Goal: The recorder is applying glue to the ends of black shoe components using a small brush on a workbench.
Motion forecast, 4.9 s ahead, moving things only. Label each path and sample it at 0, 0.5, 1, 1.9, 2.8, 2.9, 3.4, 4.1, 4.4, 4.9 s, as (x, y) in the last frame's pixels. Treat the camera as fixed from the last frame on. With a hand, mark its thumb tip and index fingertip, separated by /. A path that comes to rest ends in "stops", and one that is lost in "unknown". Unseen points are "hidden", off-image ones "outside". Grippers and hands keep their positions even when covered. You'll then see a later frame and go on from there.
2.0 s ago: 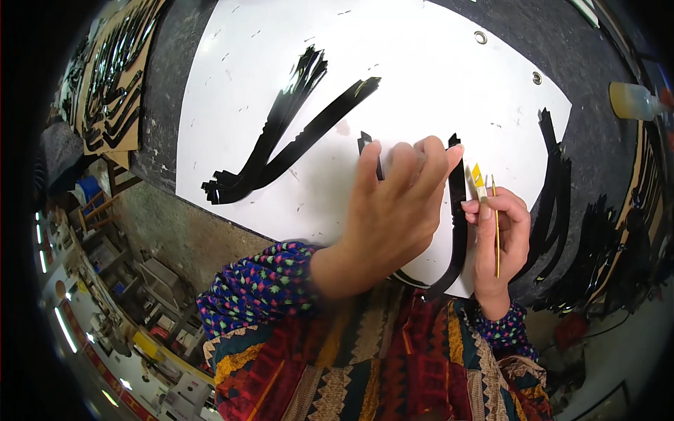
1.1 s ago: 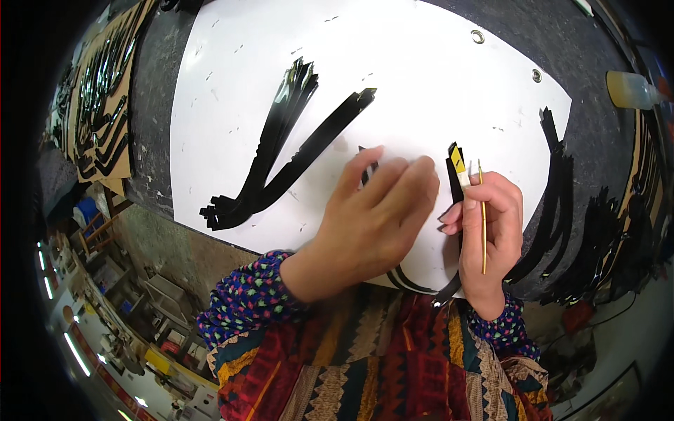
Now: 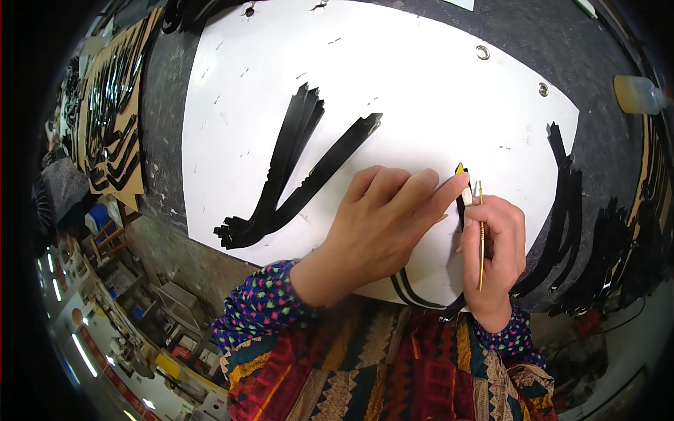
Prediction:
left hand: (427, 215)/(458, 181) (423, 213)/(456, 181) (423, 209)/(459, 180) (419, 207)/(459, 181) (412, 211)/(455, 183) (411, 212)/(454, 183) (411, 210)/(454, 182) (405, 214)/(450, 183) stops

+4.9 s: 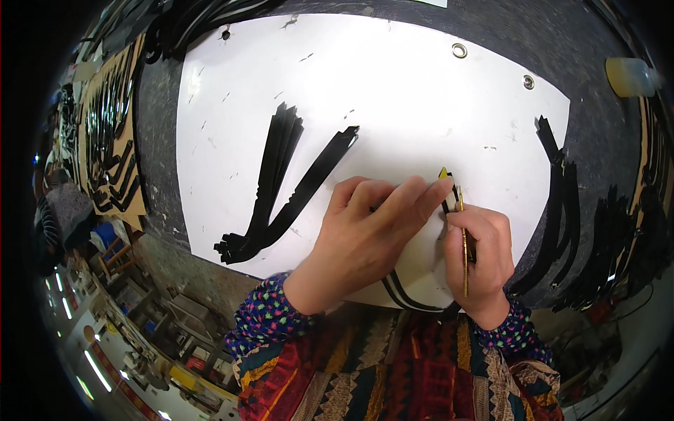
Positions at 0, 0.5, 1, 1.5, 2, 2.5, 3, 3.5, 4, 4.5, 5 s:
thin gold marking pen: (465, 242) (468, 244) (469, 246) (467, 244) (492, 238) (505, 207) (503, 208) (505, 208) (512, 216) (485, 236) (499, 261)
yellow and white template strip: (451, 202) (455, 205) (457, 205) (454, 207) (456, 215) (456, 213) (456, 213) (456, 213) (456, 213) (463, 201) (483, 226)
left hand: (396, 221)/(439, 187) (406, 224)/(445, 190) (405, 223)/(446, 188) (400, 223)/(449, 200) (406, 210)/(442, 194) (421, 215)/(436, 209) (426, 215)/(437, 213) (426, 215)/(435, 213) (420, 216)/(439, 206) (408, 215)/(444, 195) (407, 216)/(436, 204)
right hand: (452, 221)/(453, 209) (456, 228)/(456, 215) (457, 229)/(457, 215) (458, 224)/(460, 212) (473, 219)/(471, 205) (481, 193)/(466, 187) (483, 195)/(469, 187) (483, 196)/(468, 189) (490, 204)/(476, 199) (471, 213)/(478, 203) (492, 241)/(495, 233)

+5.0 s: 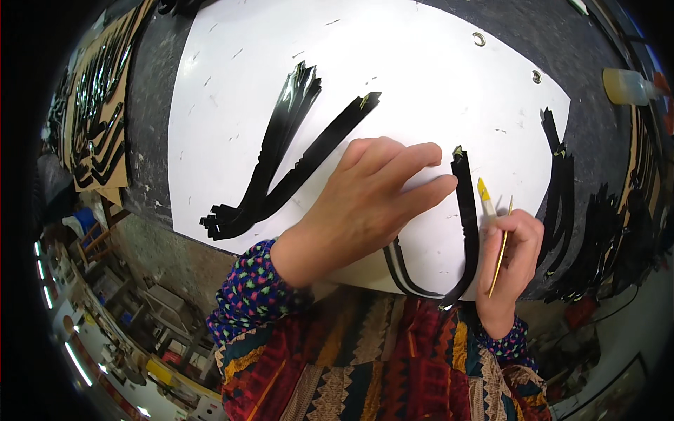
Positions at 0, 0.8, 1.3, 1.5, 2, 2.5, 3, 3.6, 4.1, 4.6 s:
thin gold marking pen: (502, 246) (487, 234) (485, 224) (495, 219) (557, 180) (544, 234) (515, 238) (488, 230) (490, 243) (483, 244)
yellow and white template strip: (489, 209) (472, 211) (467, 204) (478, 194) (540, 159) (526, 210) (485, 215) (462, 199) (469, 212) (465, 212)
curved black shoe strap: (471, 228) (465, 229) (468, 227) (479, 224) (546, 186) (547, 191) stops
black shoe strap with gray-striped underside: (391, 232) (391, 227) (395, 225) (391, 222) (456, 228) (450, 245) (449, 240) stops
left hand: (413, 195)/(446, 183) (400, 275)/(408, 265) (399, 259)/(408, 258) (402, 257)/(411, 255) (462, 268)/(472, 266) (444, 248)/(454, 242) (431, 256)/(450, 242) (433, 254)/(447, 230) (431, 246)/(426, 225) (419, 218)/(416, 221)
right hand: (494, 227)/(500, 217) (470, 221)/(483, 208) (468, 213)/(478, 200) (482, 201)/(488, 191) (548, 161)/(555, 156) (526, 212)/(534, 209) (491, 225)/(497, 211) (469, 212)/(473, 200) (473, 223)/(477, 210) (467, 226)/(472, 214)

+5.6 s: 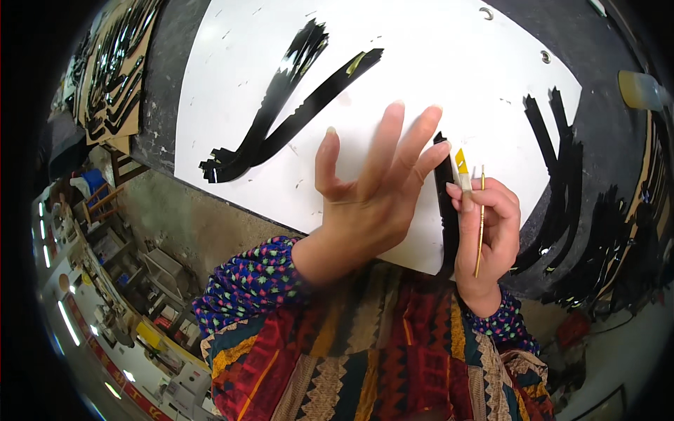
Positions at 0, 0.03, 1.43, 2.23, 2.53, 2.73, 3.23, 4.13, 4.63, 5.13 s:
thin gold marking pen: (481, 221) (481, 220) (486, 214) (471, 217) (465, 225) stops
yellow and white template strip: (465, 183) (465, 182) (464, 174) (452, 175) stops
left hand: (398, 175)/(430, 145) (396, 174)/(432, 144) (409, 205)/(426, 179) (401, 195)/(430, 180) (398, 188)/(434, 173) (400, 189)/(435, 172) (392, 187)/(437, 168) (390, 190)/(437, 170) (402, 186)/(435, 168) (407, 189)/(431, 166)
right hand: (465, 200)/(471, 188) (465, 200)/(471, 187) (472, 196)/(472, 185) (455, 199)/(458, 186) (451, 206)/(456, 193) (450, 205)/(456, 192) (456, 204)/(457, 193) (451, 204)/(459, 193) (457, 204)/(460, 192) (458, 204)/(461, 192)

